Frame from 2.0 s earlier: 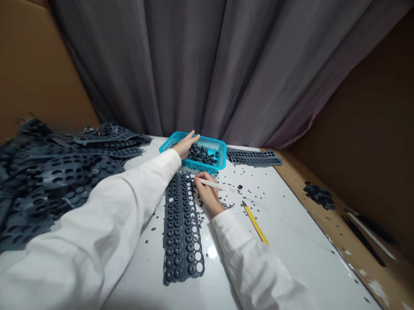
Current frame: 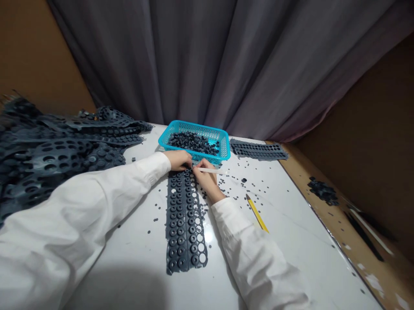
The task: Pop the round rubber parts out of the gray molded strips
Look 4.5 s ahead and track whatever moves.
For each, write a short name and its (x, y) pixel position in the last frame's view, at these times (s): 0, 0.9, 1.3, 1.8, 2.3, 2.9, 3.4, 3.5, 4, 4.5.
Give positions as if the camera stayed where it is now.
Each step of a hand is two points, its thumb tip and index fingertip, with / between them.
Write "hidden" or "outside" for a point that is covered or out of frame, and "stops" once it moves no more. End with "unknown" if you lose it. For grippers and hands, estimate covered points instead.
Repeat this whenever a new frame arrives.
small round rubber part: hidden (180, 157) (178, 162) (184, 167) (185, 168) (181, 163) hidden hidden hidden hidden
left hand: (185, 168)/(189, 170) (179, 157)/(184, 155) (176, 160)/(182, 156) (182, 167)/(196, 159) (187, 164)/(194, 161) (185, 168)/(188, 166) (184, 171)/(189, 170) (184, 171)/(189, 170) (185, 172)/(189, 172) (187, 170)/(186, 172)

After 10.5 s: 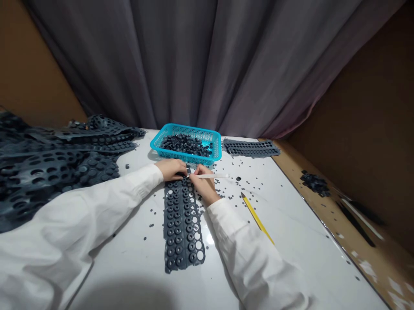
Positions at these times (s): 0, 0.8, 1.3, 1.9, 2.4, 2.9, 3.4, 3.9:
left hand: (183, 177)/(186, 178) (184, 179)/(188, 179) (187, 174)/(186, 177) (182, 155)/(186, 160) (184, 149)/(186, 158) (164, 120)/(173, 122) (166, 144)/(165, 147) (174, 170)/(179, 171)

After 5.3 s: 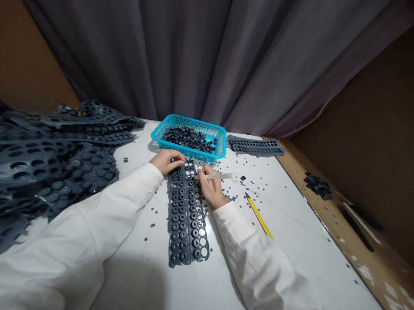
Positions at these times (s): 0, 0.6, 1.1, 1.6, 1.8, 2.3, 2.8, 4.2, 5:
white stick tool: (219, 177) (222, 182) (221, 185) (221, 187) (221, 189) (221, 191) (227, 190) (219, 191) (230, 197)
left hand: (184, 163)/(184, 164) (188, 175)/(189, 173) (187, 183)/(194, 183) (190, 183)/(190, 186) (190, 179)/(189, 182) (187, 163)/(186, 162) (185, 160)/(189, 162) (190, 188)/(192, 189) (184, 170)/(188, 172)
right hand: (198, 169)/(201, 180) (201, 174)/(203, 183) (200, 175)/(203, 185) (200, 176)/(203, 186) (200, 177)/(203, 187) (199, 177)/(202, 187) (206, 177)/(208, 188) (200, 181)/(203, 190) (206, 182)/(209, 192)

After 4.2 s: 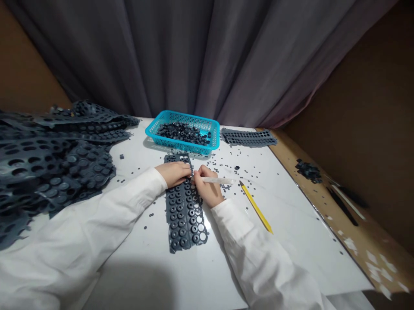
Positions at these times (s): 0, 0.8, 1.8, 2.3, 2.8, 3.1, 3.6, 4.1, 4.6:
white stick tool: (214, 180) (224, 184) (217, 184) (215, 185) (217, 186) (209, 180) (213, 183) stops
left hand: (187, 179)/(189, 181) (179, 161)/(183, 163) (183, 183)/(188, 180) (187, 182)/(186, 183) (186, 183)/(188, 182) (186, 183)/(186, 183) (188, 182)/(188, 184) (188, 177)/(188, 178) (183, 165)/(185, 166)

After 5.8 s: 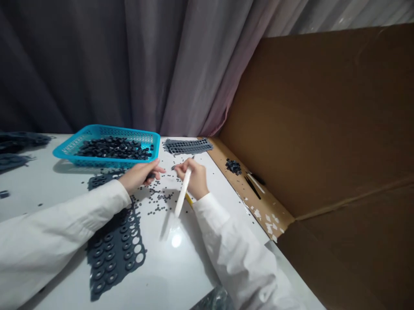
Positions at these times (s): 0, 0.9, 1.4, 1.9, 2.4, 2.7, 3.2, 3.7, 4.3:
white stick tool: (183, 191) (187, 184) (180, 187) (163, 194) (152, 196) (153, 205) (154, 203) (153, 205) (161, 204)
turquoise plastic basket: (111, 146) (109, 154) (106, 157) stops
left hand: (162, 156)/(162, 170) (118, 169)/(124, 162) (112, 226)/(118, 213) (117, 213)/(125, 205) (121, 211)/(125, 210) (122, 211)/(126, 211) (121, 212)/(127, 211) (123, 199)/(122, 202) (118, 197)/(122, 199)
right hand: (180, 167)/(187, 170) (181, 176)/(184, 173) (180, 172)/(185, 172) (142, 192)/(142, 200) (129, 197)/(136, 207) (131, 201)/(135, 211) (130, 201)/(136, 211) (132, 201)/(138, 211) (134, 204)/(140, 214)

